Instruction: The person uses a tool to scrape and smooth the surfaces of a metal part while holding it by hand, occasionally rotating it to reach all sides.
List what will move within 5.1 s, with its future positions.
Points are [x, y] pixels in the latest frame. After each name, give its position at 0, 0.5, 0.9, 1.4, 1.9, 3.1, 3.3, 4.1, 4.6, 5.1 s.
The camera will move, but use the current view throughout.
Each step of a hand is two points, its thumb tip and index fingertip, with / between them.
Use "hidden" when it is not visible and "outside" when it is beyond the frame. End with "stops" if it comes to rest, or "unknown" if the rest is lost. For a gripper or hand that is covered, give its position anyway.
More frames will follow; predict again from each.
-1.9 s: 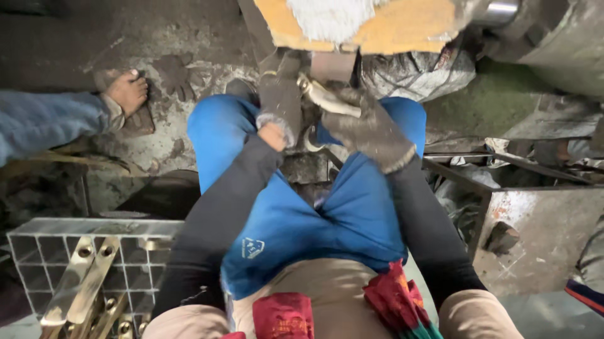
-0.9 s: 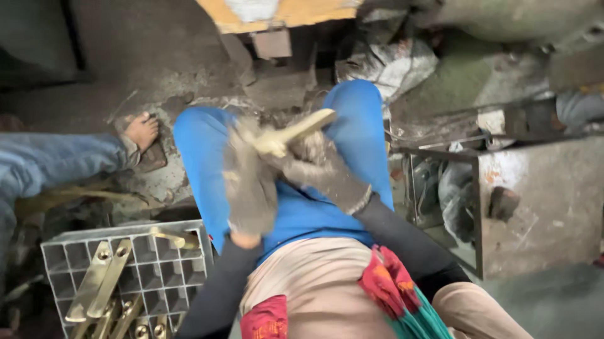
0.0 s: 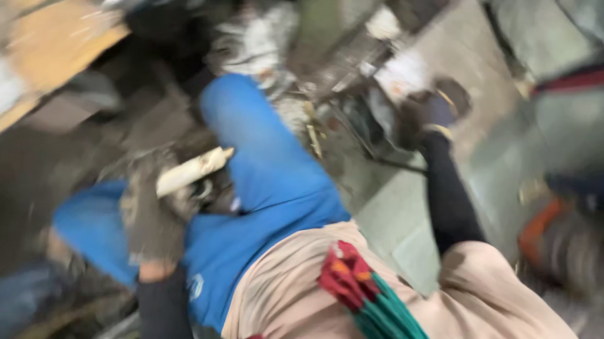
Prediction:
brass lever handle: [193, 170] [127, 102] [118, 117] [153, 168] [201, 158] [142, 95] [137, 113] hidden hidden [187, 200]
brown polishing compound block: [417, 105] [135, 128] [138, 114] [386, 93] [410, 100] stops
left hand: [147, 170]/[158, 161] [84, 113]/[107, 108] [86, 115]/[115, 110] [100, 181]/[123, 170] [139, 188]/[165, 168] [89, 111]/[131, 107] [74, 121]/[125, 116] [67, 125]/[108, 120] [124, 96]/[133, 93] [117, 228]/[184, 182]
right hand: [400, 108]/[406, 108] [147, 150]/[137, 128] [151, 133]/[147, 128] [366, 99]/[386, 90] [258, 126]/[248, 118] [158, 87]/[151, 65] [160, 90]/[152, 81] [161, 105]/[149, 81] [155, 65]/[140, 45] [193, 154]/[199, 152]

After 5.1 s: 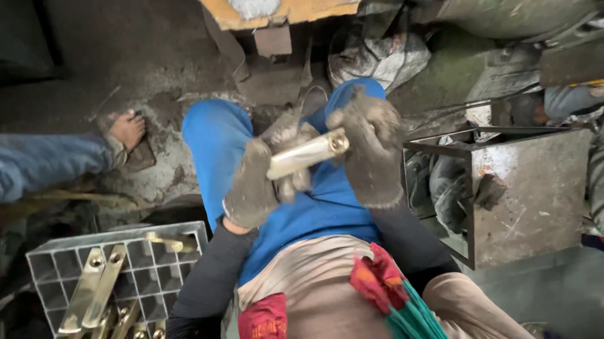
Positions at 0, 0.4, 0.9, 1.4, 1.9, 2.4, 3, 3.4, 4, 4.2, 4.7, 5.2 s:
brass lever handle: [308, 154] [303, 147] [260, 71] [282, 106] [313, 155] [300, 134] hidden hidden [308, 134] [302, 118] [273, 75] [293, 70]
left hand: [255, 144]/[302, 141] [258, 140]/[298, 132] [231, 48]/[257, 64] [233, 42]/[255, 50] [262, 146]/[301, 148] [262, 122]/[288, 119] [258, 68]/[254, 65] [264, 61]/[278, 69] [303, 153]/[308, 120] [294, 134]/[299, 116] [262, 81]/[262, 69] [289, 78]/[297, 82]
right hand: [340, 122]/[343, 124] [346, 108]/[345, 105] [283, 52]/[281, 32] [283, 47]/[283, 38] [360, 111]/[361, 112] [328, 117]/[333, 85] [293, 72]/[291, 56] [302, 76]/[309, 53] [351, 89]/[348, 91] [332, 86]/[328, 68] [292, 69]/[292, 40] [309, 72]/[309, 56]

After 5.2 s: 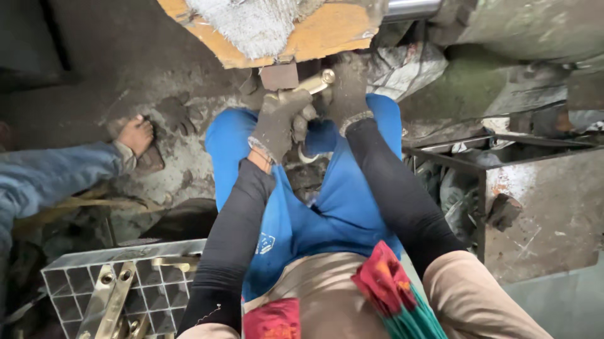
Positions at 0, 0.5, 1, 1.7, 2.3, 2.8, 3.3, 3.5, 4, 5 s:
brass lever handle: [310, 86] [301, 96] [319, 145] [348, 225] [355, 232] [317, 176] [322, 109] [324, 145] [320, 146] [378, 210]
brown polishing compound block: [504, 212] [504, 212] [504, 212] [504, 212] [504, 212] [512, 212] [335, 132] [329, 102] [482, 154] [536, 242]
left hand: [306, 99]/[314, 103] [267, 87]/[298, 100] [289, 94]/[285, 83] [326, 184]/[341, 179] [355, 223]/[378, 202] [310, 158]/[322, 162] [288, 88]/[329, 100] [291, 84]/[335, 92] [321, 127]/[334, 125] [354, 174]/[388, 163]
right hand: [325, 84]/[326, 68] [325, 82]/[321, 75] [312, 79]/[312, 53] [368, 269]/[364, 230] [358, 276]/[356, 244] [515, 206]/[513, 209] [324, 145]/[335, 141] [308, 120]/[329, 114] [459, 160]/[475, 150] [373, 255]/[362, 221]

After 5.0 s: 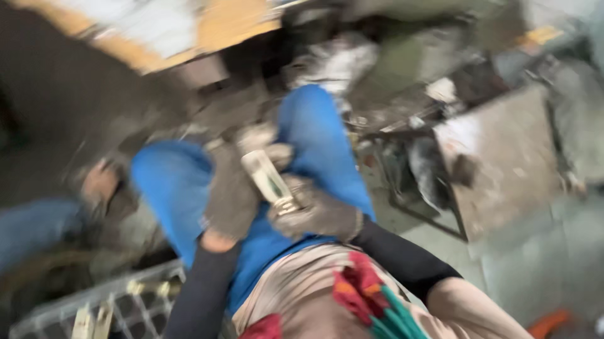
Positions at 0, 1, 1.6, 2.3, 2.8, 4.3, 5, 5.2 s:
brass lever handle: [269, 181] [238, 134] [256, 160] [289, 208] [237, 142] [286, 190] [255, 158] [248, 151]
left hand: [221, 150]/[271, 138] [241, 137]/[241, 122] [240, 114]/[234, 106] [277, 182]/[275, 152] [236, 148]/[226, 123] [227, 162]/[285, 149] [245, 125]/[235, 113] [243, 116]/[232, 108]
right hand: [275, 224]/[264, 197] [208, 143]/[210, 138] [244, 148]/[238, 145] [286, 256]/[284, 228] [239, 179]/[232, 178] [289, 236]/[285, 213] [236, 151]/[232, 145] [248, 148]/[238, 146]

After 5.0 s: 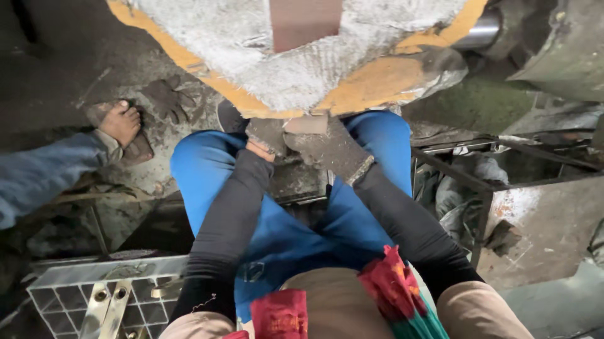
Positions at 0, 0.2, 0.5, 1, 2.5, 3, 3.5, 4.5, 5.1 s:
brass lever handle: [322, 160] [315, 147] [304, 129] [362, 256] hidden [336, 201] [365, 257] [236, 296] [132, 312]
left hand: [296, 99]/[288, 80] [297, 88]/[285, 71] [279, 107]/[302, 103] [332, 264]/[383, 239] [302, 109]/[300, 92] [288, 190]/[338, 180] [325, 287]/[351, 244] outside/[184, 328] outside
right hand: [290, 140]/[287, 130] [298, 134]/[289, 129] [312, 189]/[304, 172] [352, 319]/[353, 287] [306, 146]/[305, 149] [336, 265]/[328, 233] [362, 319]/[359, 278] [290, 290]/[279, 266] [282, 226]/[277, 221]

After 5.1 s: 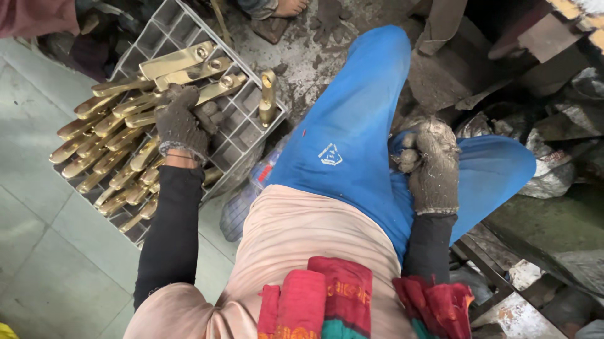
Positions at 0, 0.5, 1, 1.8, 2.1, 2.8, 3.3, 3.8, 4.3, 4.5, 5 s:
brass lever handle: [213, 90] [237, 106] stops
left hand: [192, 90]/[186, 88] [221, 78]/[194, 80] [490, 148]/[498, 132] [431, 147]/[429, 142] [432, 142]/[427, 139] [448, 140]/[449, 126] [483, 171]/[486, 163] [518, 253]/[531, 218] [464, 245]/[502, 222] [470, 213]/[499, 186] [505, 137]/[507, 124]
right hand: [425, 134]/[422, 129] [438, 139]/[434, 140] [491, 180]/[495, 177] [499, 326]/[495, 319] outside [484, 327]/[482, 336] [544, 334]/[545, 327] [464, 236]/[478, 223] [478, 218]/[518, 208] [490, 197]/[526, 186] [558, 116]/[589, 106]

